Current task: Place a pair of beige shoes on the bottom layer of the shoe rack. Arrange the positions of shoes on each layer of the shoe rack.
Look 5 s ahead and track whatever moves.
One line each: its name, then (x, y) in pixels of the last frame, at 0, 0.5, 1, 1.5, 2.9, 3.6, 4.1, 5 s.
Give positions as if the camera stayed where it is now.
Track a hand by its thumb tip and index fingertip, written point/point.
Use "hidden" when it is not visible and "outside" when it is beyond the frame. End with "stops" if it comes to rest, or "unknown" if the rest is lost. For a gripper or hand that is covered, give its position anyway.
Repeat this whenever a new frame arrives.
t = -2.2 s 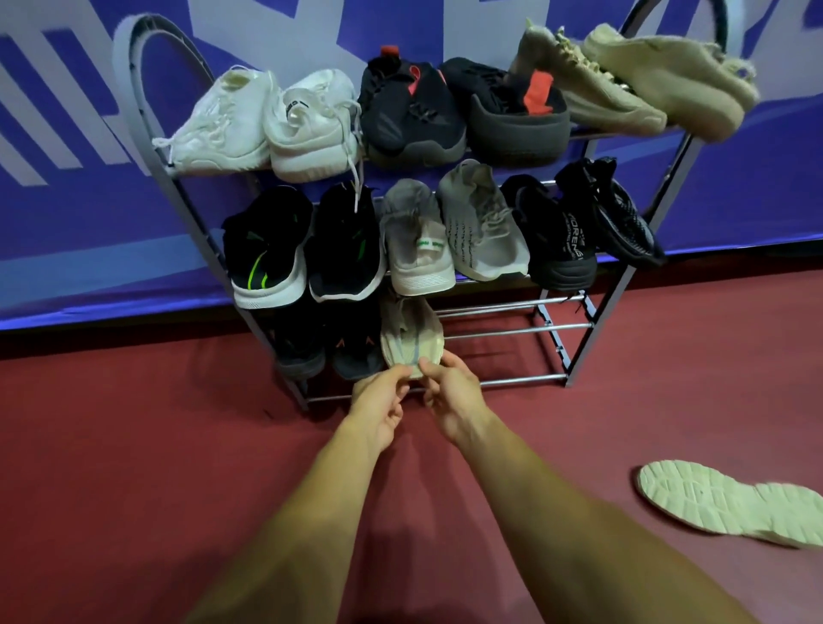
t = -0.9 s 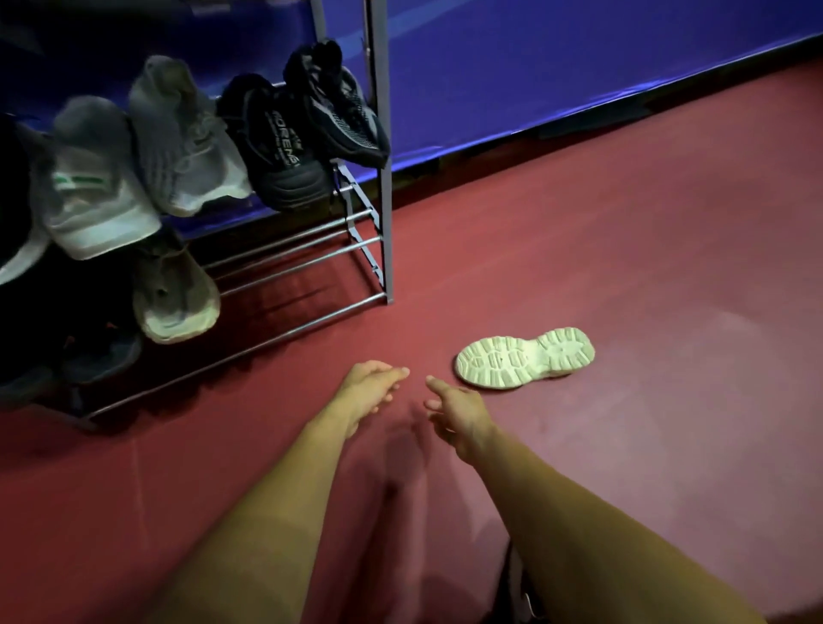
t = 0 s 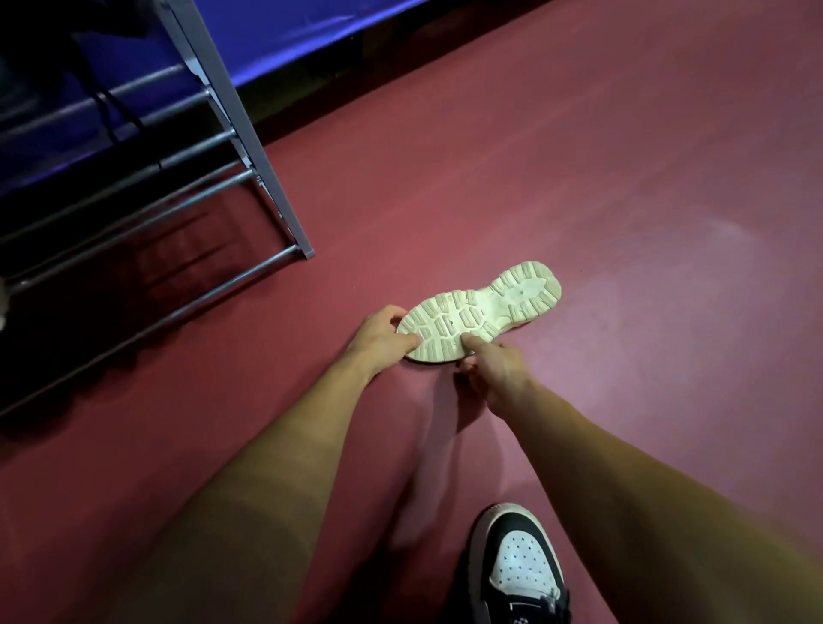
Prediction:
beige chunky-soled sneaker: (480, 311) (397, 316) (36, 342) outside outside outside outside outside
left hand: (418, 341)/(411, 320) (346, 357)/(330, 330) (131, 497)/(86, 445) outside outside outside/(5, 325) outside unknown
right hand: (460, 339)/(464, 350) (396, 338)/(408, 348) (43, 395)/(104, 382) outside/(34, 413) (108, 277)/(107, 292) (10, 287)/(29, 304) outside unknown

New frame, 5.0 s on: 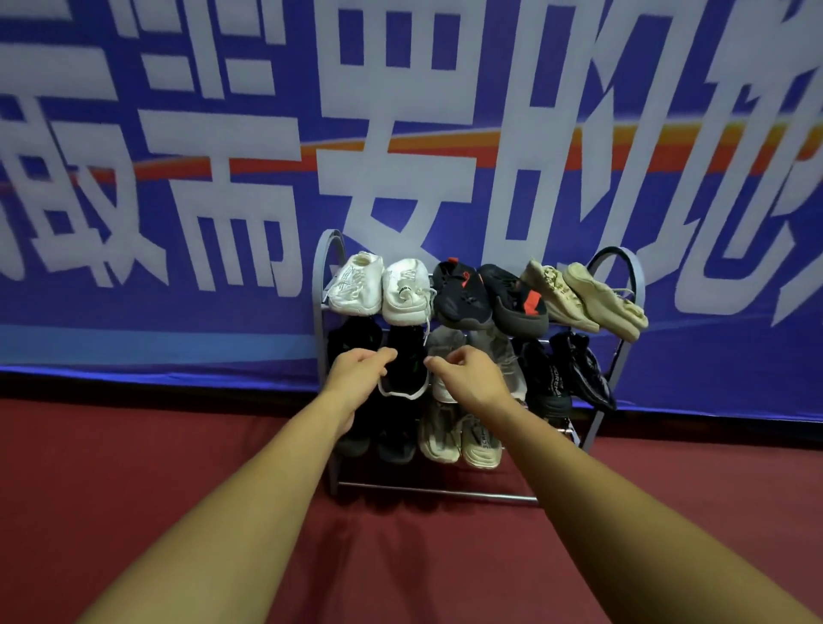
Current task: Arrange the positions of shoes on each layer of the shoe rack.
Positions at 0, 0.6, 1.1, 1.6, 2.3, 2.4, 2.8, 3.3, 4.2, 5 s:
white lace-up sneaker: (406, 291) (406, 291) (408, 273) (427, 298) (453, 306) (457, 297) (443, 294) (437, 284) (423, 278) (454, 285)
left hand: (392, 344)/(390, 362) (412, 299)/(411, 321) (411, 288)/(409, 291) (365, 299)/(375, 313) (366, 286)/(387, 310) (391, 291)/(399, 304) (452, 301)/(443, 304) (420, 303)/(412, 295) (402, 309)/(398, 308) (445, 321)/(441, 334)
right hand: (426, 356)/(445, 368) (417, 335)/(422, 353) (437, 323)/(440, 352) (505, 289)/(478, 310) (522, 321)/(519, 329) (519, 320)/(509, 321) (479, 313)/(473, 313) (446, 316)/(441, 326) (408, 307)/(406, 313) (504, 328)/(500, 336)

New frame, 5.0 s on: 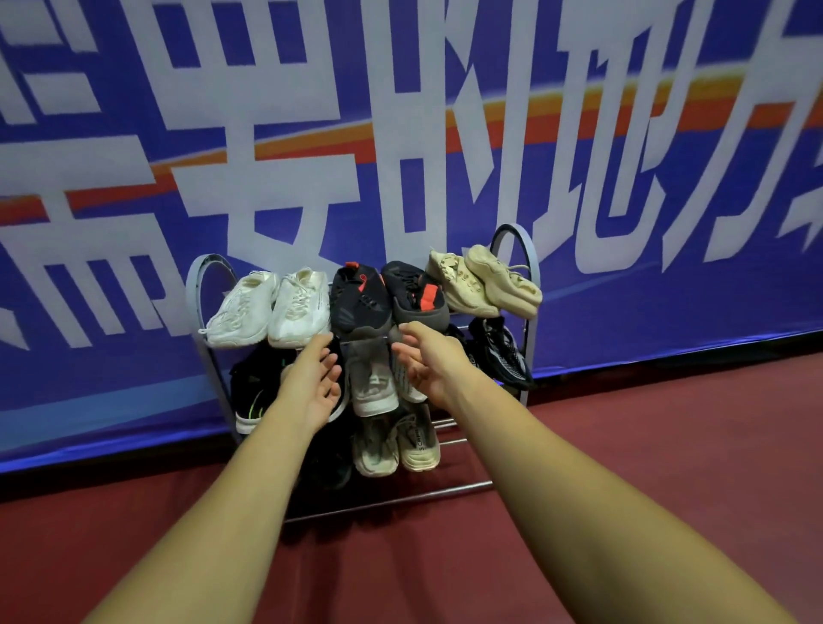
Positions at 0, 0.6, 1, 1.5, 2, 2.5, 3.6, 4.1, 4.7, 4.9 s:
black sneaker with red tabs: (415, 296) (415, 296) (413, 295) (420, 293) (398, 271) (367, 310) (424, 308) (410, 289) (415, 283) (415, 280)
left hand: (336, 336)/(337, 349) (409, 319)/(413, 334) (416, 315)/(418, 326) (406, 311)/(418, 320) (372, 298)/(387, 304) (314, 292)/(339, 309) (366, 337)/(382, 353) (400, 337)/(397, 333) (358, 322)/(367, 338) (365, 333)/(370, 338)
right hand: (399, 331)/(396, 340) (428, 316)/(427, 332) (424, 307)/(427, 322) (438, 308)/(433, 322) (430, 312)/(421, 327) (454, 307)/(449, 326) (430, 315)/(438, 298) (411, 318)/(422, 328) (433, 318)/(434, 323) (433, 317)/(434, 318)

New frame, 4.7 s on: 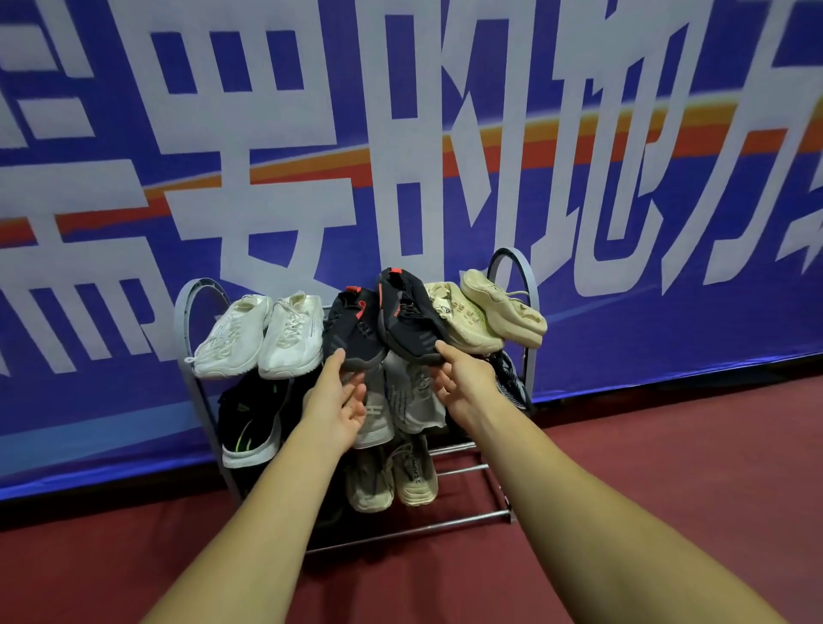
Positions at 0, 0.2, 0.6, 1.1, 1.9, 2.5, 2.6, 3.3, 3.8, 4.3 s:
tan knit sneaker: (503, 308) (503, 308) (503, 308) (503, 308) (508, 309) (471, 325) (463, 329) (452, 334) (478, 329) (497, 314)
left hand: (352, 352)/(362, 368) (360, 363)/(365, 368) (359, 357)/(365, 362) (425, 352)/(431, 364) (526, 339)/(530, 350) (470, 312)/(484, 341) (445, 316)/(462, 342) (392, 353)/(400, 345) (459, 344)/(475, 367) (504, 345)/(495, 344)
right hand: (430, 347)/(431, 352) (430, 346)/(432, 348) (427, 342)/(423, 349) (478, 342)/(471, 359) (534, 322)/(522, 341) (545, 328)/(540, 338) (541, 329)/(537, 341) (534, 307)/(516, 326) (481, 346)/(479, 337) (514, 342)/(518, 348)

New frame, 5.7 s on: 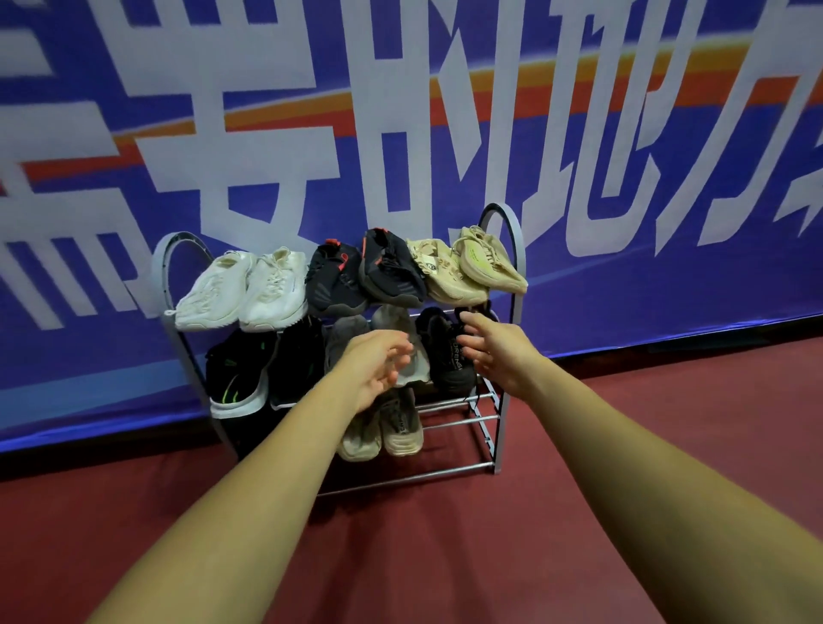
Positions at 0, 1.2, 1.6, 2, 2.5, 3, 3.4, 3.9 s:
black sneaker with green stripes and white sole: (239, 373) (233, 370) (230, 365) (252, 362) (276, 379) (270, 371) (248, 381) (225, 380)
left hand: (410, 344)/(412, 339) (242, 389)/(243, 410) (237, 387)/(237, 398) (204, 385)/(215, 391) (196, 378)/(202, 397) (279, 389)/(272, 389) (238, 389)/(237, 393) (215, 401)/(211, 402)
right hand: (461, 314)/(458, 328) (289, 398)/(288, 407) (288, 405)/(295, 414) (295, 377)/(299, 388) (336, 376)/(337, 375) (314, 386)/(321, 388) (268, 404)/(276, 402) (234, 392)/(251, 398)

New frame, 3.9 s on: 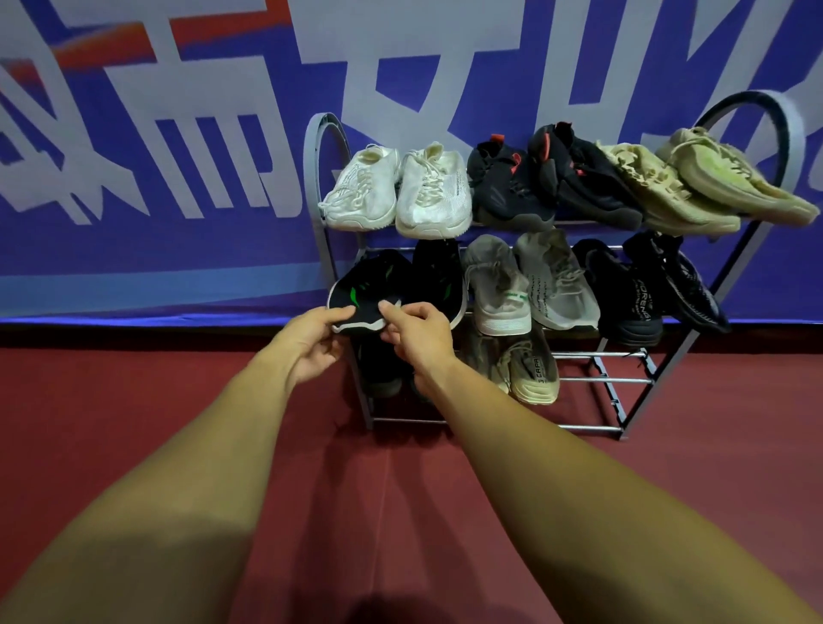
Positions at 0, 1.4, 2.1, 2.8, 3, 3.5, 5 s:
grey knit sneaker with white sole: (496, 286) (496, 286) (496, 286) (507, 285) (505, 284) (530, 296) (490, 283)
left hand: (359, 313)/(354, 313) (372, 321)/(363, 309) (463, 322)/(458, 314) (500, 333)/(499, 304) (484, 343)/(473, 312) (450, 339)/(454, 288) (468, 269)/(452, 277)
right hand: (380, 306)/(395, 315) (383, 301)/(394, 296) (505, 345)/(516, 331) (529, 301)/(527, 309) (526, 279)/(513, 301) (520, 285)/(523, 296) (559, 303)/(553, 305)

